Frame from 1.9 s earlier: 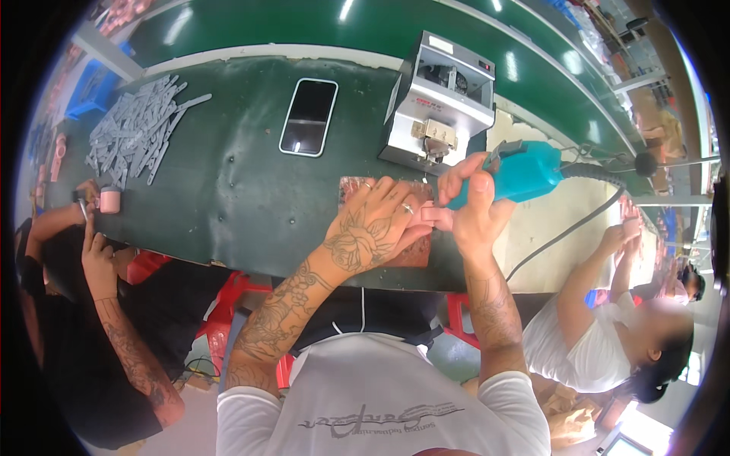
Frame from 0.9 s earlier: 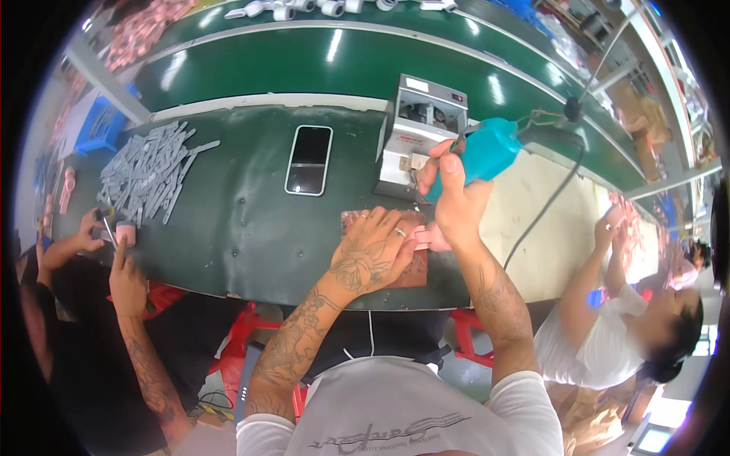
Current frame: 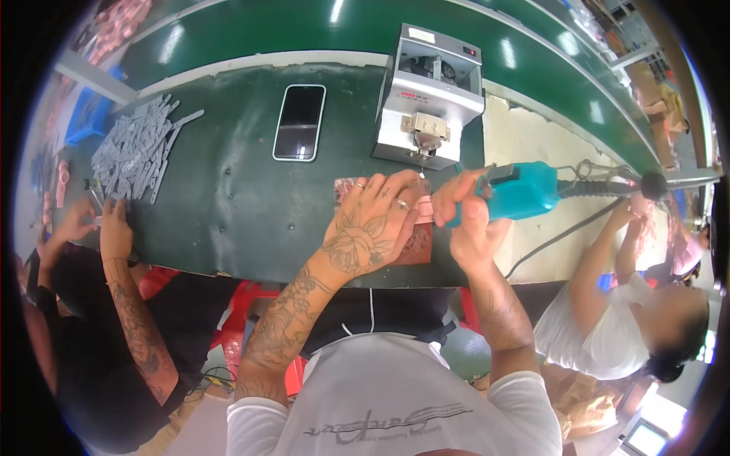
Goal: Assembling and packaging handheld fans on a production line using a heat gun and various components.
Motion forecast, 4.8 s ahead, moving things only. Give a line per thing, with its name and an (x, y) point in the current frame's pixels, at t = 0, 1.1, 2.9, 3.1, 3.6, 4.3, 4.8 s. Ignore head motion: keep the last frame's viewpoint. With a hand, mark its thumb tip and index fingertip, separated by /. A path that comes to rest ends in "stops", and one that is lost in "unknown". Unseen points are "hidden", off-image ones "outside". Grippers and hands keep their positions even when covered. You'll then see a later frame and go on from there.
teal electric screwdriver: (513, 192) (510, 155) (480, 169) (462, 164) (455, 162) (467, 166) (473, 168)
pink handheld fan: (423, 210) (185, 168) stops
left hand: (409, 215)/(416, 192) (222, 135)/(217, 109) (284, 107)/(282, 98) (273, 110)/(272, 101) (274, 108)/(272, 100) (277, 108)/(275, 101) (304, 114)/(299, 106)
right hand: (467, 204)/(456, 190) (485, 154)/(479, 135) (434, 176)/(444, 137) (424, 176)/(432, 145) (421, 177)/(432, 137) (428, 180)/(441, 141) (446, 182)/(455, 158)

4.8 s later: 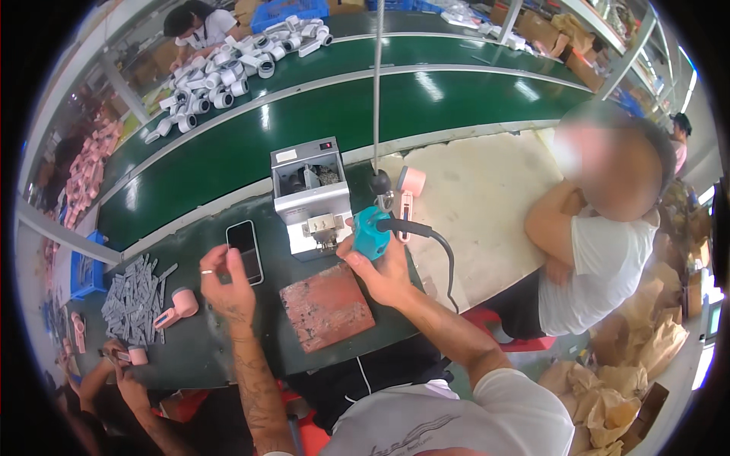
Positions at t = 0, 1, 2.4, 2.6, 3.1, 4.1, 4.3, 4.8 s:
teal electric screwdriver: (371, 234) (475, 270) (292, 266) (300, 266) (298, 255) (294, 289) (322, 274) (360, 254)
pink handheld fan: (408, 196) (424, 242) (353, 285) (353, 288) (354, 286) (352, 283) (351, 285) (341, 293)
left hand: (235, 250)/(230, 245) (412, 256)/(404, 245) (358, 294)/(341, 275) (360, 296)/(341, 282) (359, 294)/(340, 277) (349, 298)/(345, 277) stops
right hand: (351, 258)/(354, 233) (471, 273)/(457, 250) (345, 246)/(343, 229) (344, 249)/(344, 238) (335, 242)/(342, 239) (359, 264)/(353, 247) (361, 265)/(358, 250) (335, 269)/(342, 259)

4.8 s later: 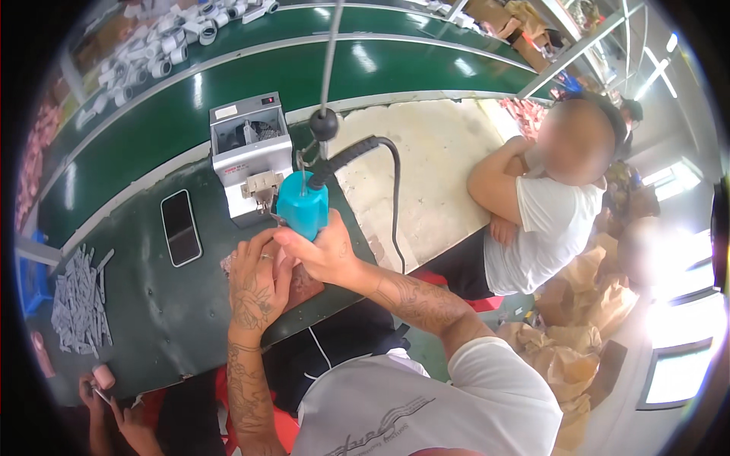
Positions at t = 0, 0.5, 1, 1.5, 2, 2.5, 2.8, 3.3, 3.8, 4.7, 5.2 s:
teal electric screwdriver: (302, 205) (375, 134) (338, 156) (319, 169) (309, 180) stops
pink handheld fan: (282, 260) (267, 255) (117, 297) (85, 383) stops
left hand: (286, 262)/(280, 241) (259, 282)/(249, 265) (122, 309)/(107, 303) (145, 213)/(142, 208) (155, 212)/(155, 210) (161, 214)/(160, 216) stops
right hand: (274, 231)/(280, 221) (362, 121)/(348, 122) (325, 152)/(327, 137) (361, 175)/(323, 146) (352, 141)/(328, 147) (325, 151)/(319, 160) (321, 153)/(318, 163) (316, 154)/(312, 165) (317, 159)/(310, 158) stops

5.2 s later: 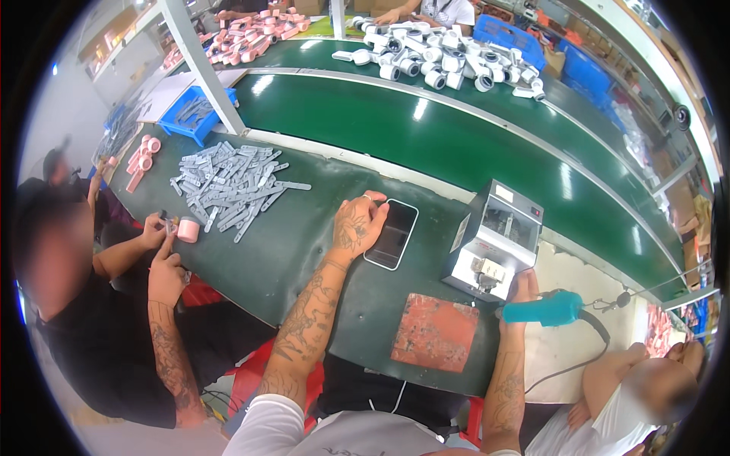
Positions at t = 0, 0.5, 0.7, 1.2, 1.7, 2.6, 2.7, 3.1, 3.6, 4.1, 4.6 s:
right hand: (520, 272)/(517, 262) (518, 268)/(515, 268) (533, 274)/(529, 267) (535, 264)/(531, 257) (533, 269)/(533, 258) (533, 269)/(533, 262) (531, 268)/(530, 259) (533, 269)/(534, 260) (533, 269)/(533, 259) stops

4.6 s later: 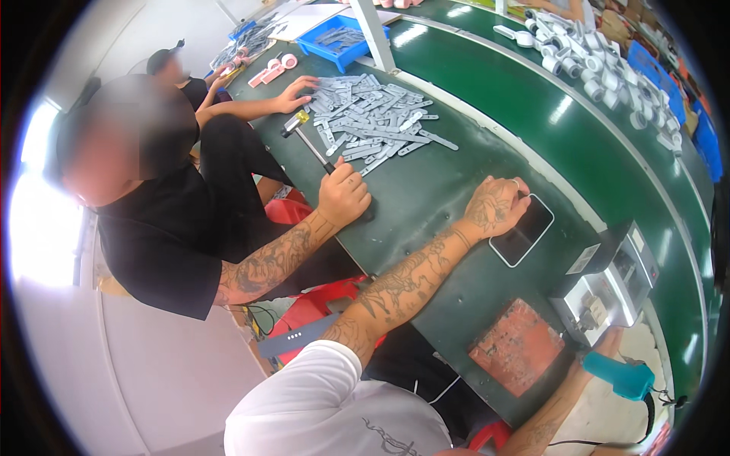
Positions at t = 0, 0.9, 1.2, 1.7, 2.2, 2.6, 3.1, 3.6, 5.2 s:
small manual screwdriver: hidden hidden hidden hidden hidden (553, 404) (544, 373) (542, 392) (537, 381)
right hand: (616, 325)/(618, 313) (614, 327)/(615, 316) (612, 325)/(612, 318) (617, 331)/(608, 325) (578, 345)/(593, 338) (552, 399)/(563, 393) (549, 379)/(560, 369) (543, 398)/(554, 388) (540, 393)/(553, 384)

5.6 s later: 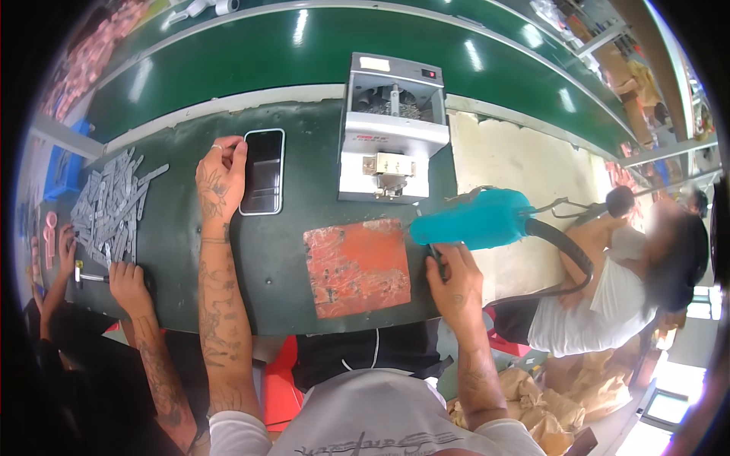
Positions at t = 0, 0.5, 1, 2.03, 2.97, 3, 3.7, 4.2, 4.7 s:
small manual screwdriver: (438, 259) (459, 246) hidden hidden (445, 222) stops
left hand: (242, 143)/(240, 141) (242, 140)/(241, 140) (254, 140)/(251, 140) (162, 156)/(172, 128) (207, 176)/(207, 174) (212, 177)/(211, 174) (76, 186)/(86, 162) (228, 211)/(217, 198) (229, 207)/(230, 219)
right hand: (435, 260)/(437, 243) (458, 257)/(464, 243) (487, 185)/(490, 170) (469, 127)/(466, 120) (458, 119)/(455, 114) (458, 119)/(455, 113) (468, 122)/(461, 123) (453, 123)/(450, 118) (450, 123)/(446, 118)

